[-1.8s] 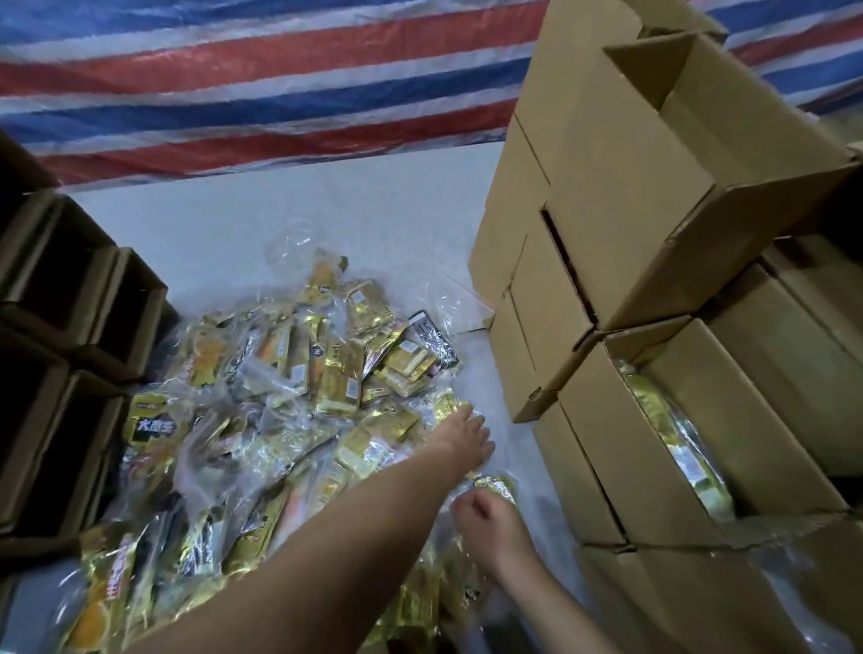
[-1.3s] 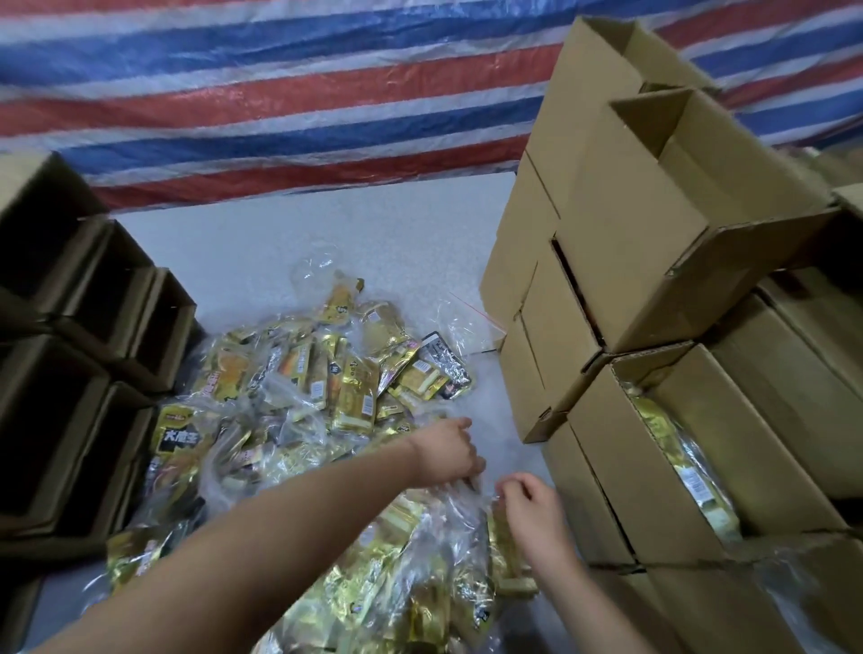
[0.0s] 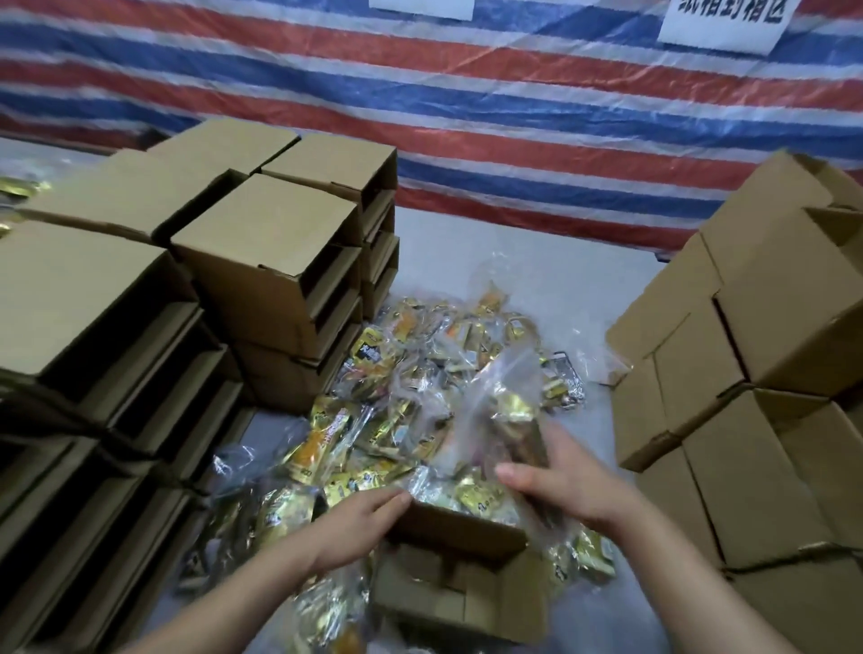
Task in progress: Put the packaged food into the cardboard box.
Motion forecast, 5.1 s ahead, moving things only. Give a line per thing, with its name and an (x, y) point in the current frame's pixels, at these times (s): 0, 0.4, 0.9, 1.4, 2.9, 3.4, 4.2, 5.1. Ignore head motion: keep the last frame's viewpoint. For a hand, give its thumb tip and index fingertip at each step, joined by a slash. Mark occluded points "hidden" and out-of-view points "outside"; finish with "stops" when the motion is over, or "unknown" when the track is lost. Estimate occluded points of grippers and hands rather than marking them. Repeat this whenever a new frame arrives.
clear bag of gold snack packets: (512, 434) (413, 554) (405, 580) (414, 583) hidden hidden hidden hidden
clear bag of gold and orange snack packets: (591, 550) (591, 550) (591, 550) (591, 550) (587, 526) (574, 554) (576, 409) (508, 429)
left hand: (411, 497)/(420, 503) (408, 493)/(421, 508) (407, 496)/(404, 532) (406, 502)/(411, 530) (613, 565)/(617, 556) (584, 524)/(605, 517) (563, 319)/(566, 335) (478, 382)/(525, 436)
right hand: (497, 471)/(482, 443) (422, 597)/(430, 581) (422, 569)/(435, 582) (421, 567)/(439, 598) (659, 521)/(655, 520) (650, 500)/(635, 501) (692, 371)/(589, 358) (543, 346)/(517, 362)

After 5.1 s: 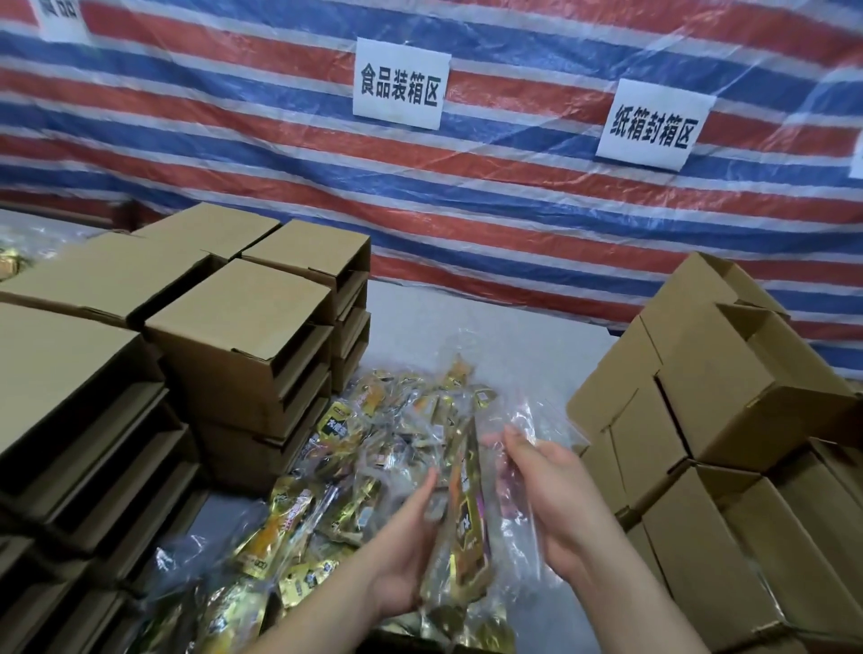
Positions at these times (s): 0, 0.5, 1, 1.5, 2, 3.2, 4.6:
small open cardboard box: outside outside outside outside outside outside (553, 520)
clear bag of gold and orange snack packets: (472, 512) (439, 484) (466, 481) (528, 508) outside outside (562, 513)
left hand: (442, 465)/(488, 519) (453, 456)/(454, 464) (466, 428)/(476, 446) (429, 588)/(431, 568) (385, 597)/(379, 638) (383, 596)/(388, 606) (496, 462)/(493, 470)
right hand: (501, 430)/(477, 447) (494, 444)/(522, 417) (459, 465)/(451, 449) (502, 525)/(512, 476) outside outside (607, 494)/(607, 491)

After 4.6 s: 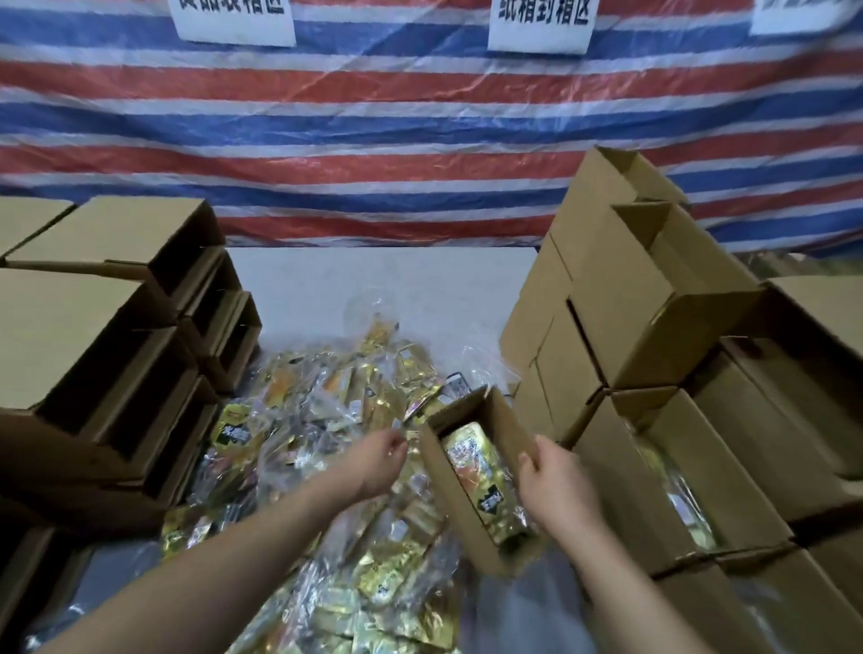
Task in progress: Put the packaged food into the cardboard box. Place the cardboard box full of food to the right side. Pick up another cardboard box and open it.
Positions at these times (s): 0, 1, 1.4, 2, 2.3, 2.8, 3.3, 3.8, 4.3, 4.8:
small open cardboard box: (483, 479) (498, 395) (486, 357) (485, 347) (480, 343) (483, 351) stops
small open cardboard box: (67, 364) (67, 364) (67, 364) (67, 364) (67, 364) (67, 364) (67, 364) (63, 361) (165, 344) (339, 529)
clear bag of gold and orange snack packets: (481, 479) (493, 404) (483, 368) (485, 347) stops
left hand: (405, 439)/(407, 447) (451, 428)/(459, 400) (413, 432)/(428, 401) (421, 429)/(417, 408) (422, 428)/(423, 403) (361, 423)/(361, 414) (202, 374)/(211, 374) (89, 367)/(27, 309) (20, 316)/(57, 291) (265, 467)/(281, 464)
right hand: (524, 449)/(527, 443) (529, 396)/(528, 392) (514, 359)/(515, 349) (511, 340)/(514, 327) (488, 334)/(490, 327) (458, 388)/(450, 387) (357, 410)/(345, 422) (269, 405)/(253, 419) (220, 292)/(223, 251) (336, 470)/(342, 475)

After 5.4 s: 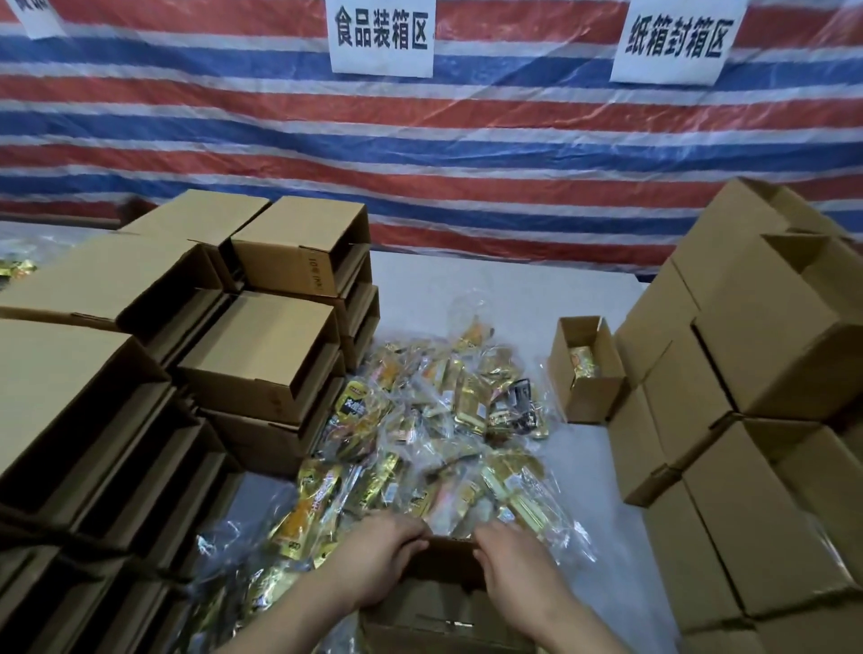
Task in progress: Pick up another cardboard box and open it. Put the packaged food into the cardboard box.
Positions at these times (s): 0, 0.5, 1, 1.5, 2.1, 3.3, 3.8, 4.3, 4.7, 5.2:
small open cardboard box: (442, 600) (444, 604) (466, 599) (466, 599) (466, 599) (449, 600) (441, 614) (450, 616) stops
zip bag of gold snack packets: (526, 495) (526, 495) (524, 508) (515, 500) (497, 402) (456, 493) (408, 584) (414, 613) (409, 612) (443, 617)
left hand: (429, 533)/(427, 540) (475, 480)/(472, 489) (509, 539)/(501, 505) (536, 518)/(513, 507) (497, 335)/(494, 368) (373, 536)/(384, 532) (378, 529)/(402, 545) (382, 535)/(401, 548) stops
right hand: (475, 538)/(470, 537) (474, 554)/(478, 537) (535, 536)/(533, 530) (531, 538)/(527, 534) (569, 376)/(527, 372) (440, 545)/(424, 519) (396, 627)/(421, 596) (419, 604)/(421, 602) (410, 614)/(425, 637) (445, 521)/(458, 545)

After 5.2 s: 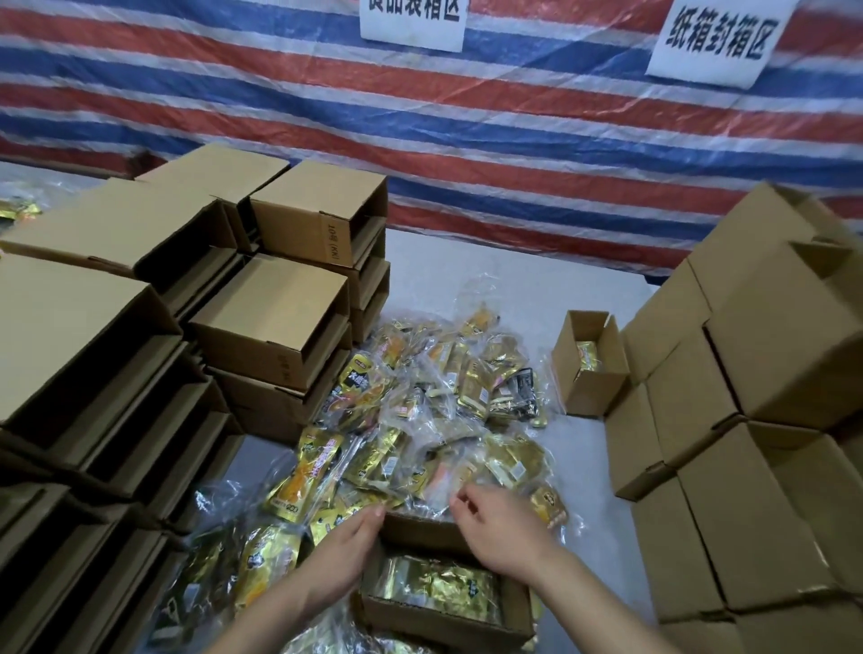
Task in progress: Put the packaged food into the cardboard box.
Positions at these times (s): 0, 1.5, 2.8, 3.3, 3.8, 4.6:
small open cardboard box: (442, 583) (509, 531) (509, 531) (509, 531) (509, 531) (455, 588)
clear bag of gold packets with barcode: (475, 387) (484, 373) (526, 337) (547, 353) (558, 360) (547, 413)
left hand: (384, 505)/(404, 519) (495, 407)/(480, 360) (534, 313)/(538, 325) (551, 300)/(562, 315) (557, 314)/(492, 267) (410, 506)/(416, 507)
right hand: (446, 495)/(457, 519) (558, 463)/(564, 497) (563, 334)/(515, 350) (610, 337)/(524, 327) (563, 336)/(514, 326) (533, 424)/(494, 397)

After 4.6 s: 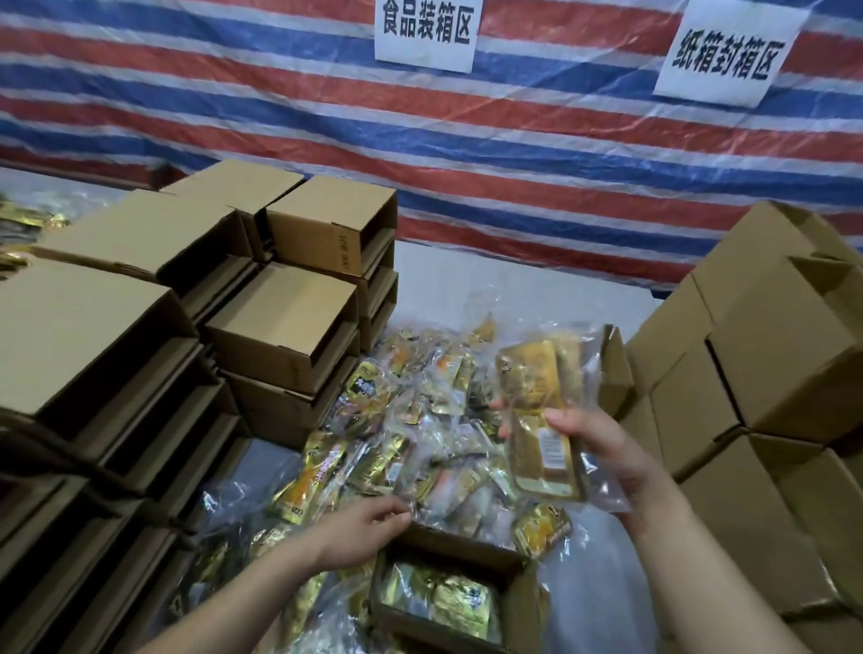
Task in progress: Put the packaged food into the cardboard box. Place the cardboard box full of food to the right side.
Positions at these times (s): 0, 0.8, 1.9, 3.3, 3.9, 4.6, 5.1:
small open cardboard box: (456, 593) (453, 591) (455, 597) (511, 530) (603, 454) (598, 441) (609, 439)
clear bag of gold packets with barcode: (546, 418) (421, 579) (427, 587) (509, 519) (607, 453) (603, 434) (615, 425)
left hand: (413, 509)/(418, 511) (405, 507)/(406, 538) (405, 512)/(410, 537) (470, 439)/(472, 439) (604, 465)/(591, 443) (604, 431)/(591, 423) (611, 434)/(605, 435)
right hand: (533, 427)/(496, 401) (434, 609)/(421, 576) (430, 547)/(441, 583) (537, 491)/(548, 505) (646, 460)/(644, 456) (625, 446)/(642, 423) (622, 436)/(640, 422)

